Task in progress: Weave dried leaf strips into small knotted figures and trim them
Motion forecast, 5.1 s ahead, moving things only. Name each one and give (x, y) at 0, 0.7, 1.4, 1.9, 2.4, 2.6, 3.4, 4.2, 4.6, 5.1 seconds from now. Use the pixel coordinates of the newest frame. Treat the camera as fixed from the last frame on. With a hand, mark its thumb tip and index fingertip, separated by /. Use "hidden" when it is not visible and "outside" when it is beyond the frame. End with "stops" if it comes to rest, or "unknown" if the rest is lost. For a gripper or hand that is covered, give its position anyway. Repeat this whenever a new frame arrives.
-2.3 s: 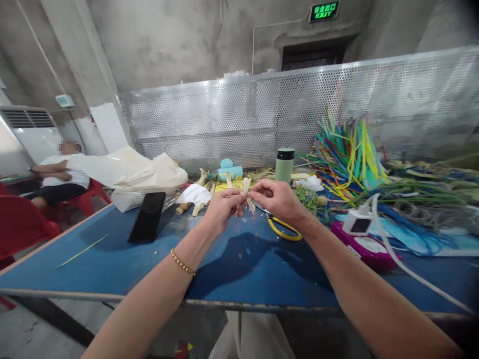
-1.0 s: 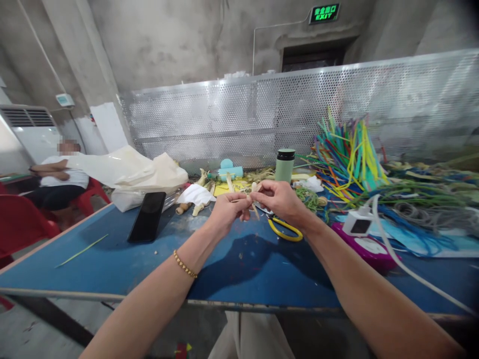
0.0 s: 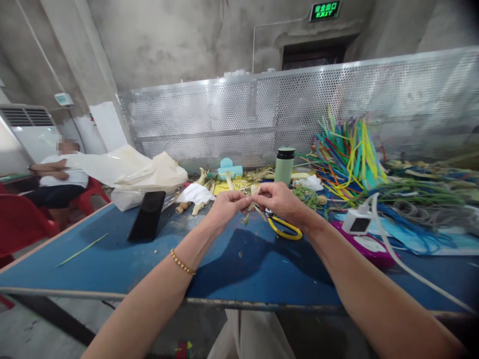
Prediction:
left hand: (257, 200)/(252, 207) (260, 204)/(260, 207) (256, 210)/(254, 216) (258, 199)/(255, 204) (251, 203)/(248, 202) (253, 202)/(251, 202) (250, 198)/(247, 198) (252, 197)/(248, 198) (253, 199)/(251, 202) (254, 198)/(252, 200)
right hand: (251, 199)/(256, 205) (251, 194)/(259, 200) (255, 193)/(260, 199) (250, 198)/(256, 205) (248, 196)/(257, 202) (247, 196)/(257, 200) (251, 187)/(255, 196) (249, 197)/(255, 202) (248, 194)/(255, 199) (250, 192)/(256, 200)

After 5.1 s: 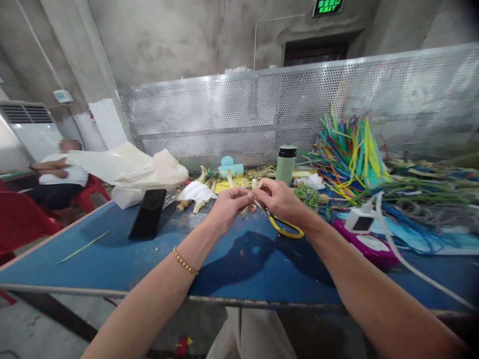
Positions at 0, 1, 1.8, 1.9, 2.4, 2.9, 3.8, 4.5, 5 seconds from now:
right hand: (253, 190)/(259, 199) (251, 197)/(258, 201) (252, 195)/(256, 201) (251, 195)/(255, 201) (248, 196)/(253, 200) (250, 191)/(255, 197) (250, 195)/(256, 198) (250, 195)/(254, 200) (285, 192)/(284, 196)

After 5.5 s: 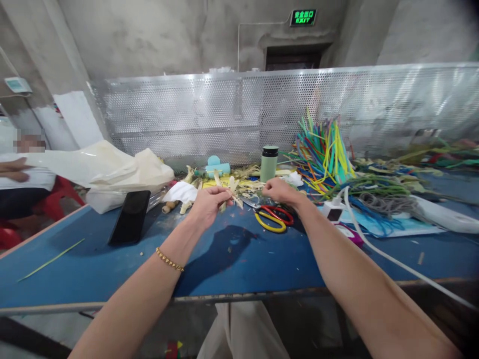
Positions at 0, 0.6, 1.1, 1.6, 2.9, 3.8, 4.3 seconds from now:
small woven dried leaf figure: (232, 191) (231, 190) (242, 193) (237, 191) (229, 191) (233, 191) (223, 180)
left hand: (235, 194)/(233, 194) (232, 192)/(231, 191) (244, 198)/(243, 195) (239, 195)/(237, 192) (232, 192)/(228, 189) (237, 194)/(234, 192) (228, 183)/(226, 180)
right hand: (265, 195)/(267, 199) (257, 190)/(257, 188) (239, 194)/(241, 197) (245, 186)/(244, 186) (240, 188)/(246, 194) (240, 186)/(245, 189) (244, 187)/(248, 190)

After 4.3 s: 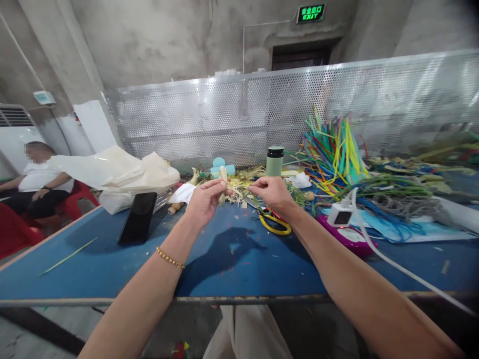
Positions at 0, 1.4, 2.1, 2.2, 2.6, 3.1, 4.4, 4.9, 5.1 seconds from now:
small woven dried leaf figure: (225, 182) (236, 190) (239, 199) (240, 199) (239, 203) (237, 207) (239, 202) stops
left hand: (229, 186)/(228, 183) (234, 193)/(233, 191) (241, 202)/(242, 202) (241, 203)/(242, 202) (240, 206)/(238, 205) (238, 210)/(236, 211) (240, 206)/(237, 207) stops
right hand: (247, 189)/(251, 192) (248, 191)/(240, 187) (236, 197)/(239, 201) (236, 197)/(240, 201) (239, 205)/(239, 204) (242, 208)/(241, 210) (243, 204)/(241, 205) stops

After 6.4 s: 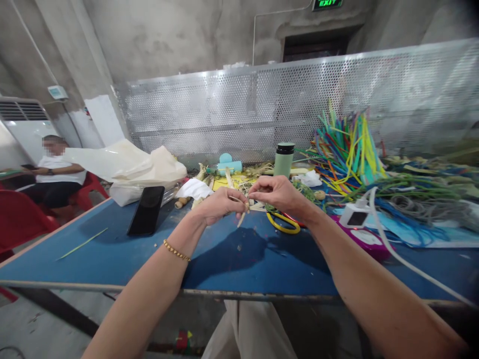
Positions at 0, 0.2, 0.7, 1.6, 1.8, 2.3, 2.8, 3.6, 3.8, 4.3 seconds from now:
small woven dried leaf figure: (245, 205) (249, 199) (241, 189) (250, 194) (245, 190) (243, 189) (243, 190) (248, 190) (244, 187) (244, 188)
left hand: (246, 212)/(248, 210) (249, 205)/(247, 203) (239, 191)/(237, 190) (252, 199)/(250, 197) (245, 187)/(242, 187) (241, 191)/(241, 190) (240, 191)/(242, 191) (250, 190)/(248, 189) (243, 185)/(242, 184) (242, 191)/(243, 190)

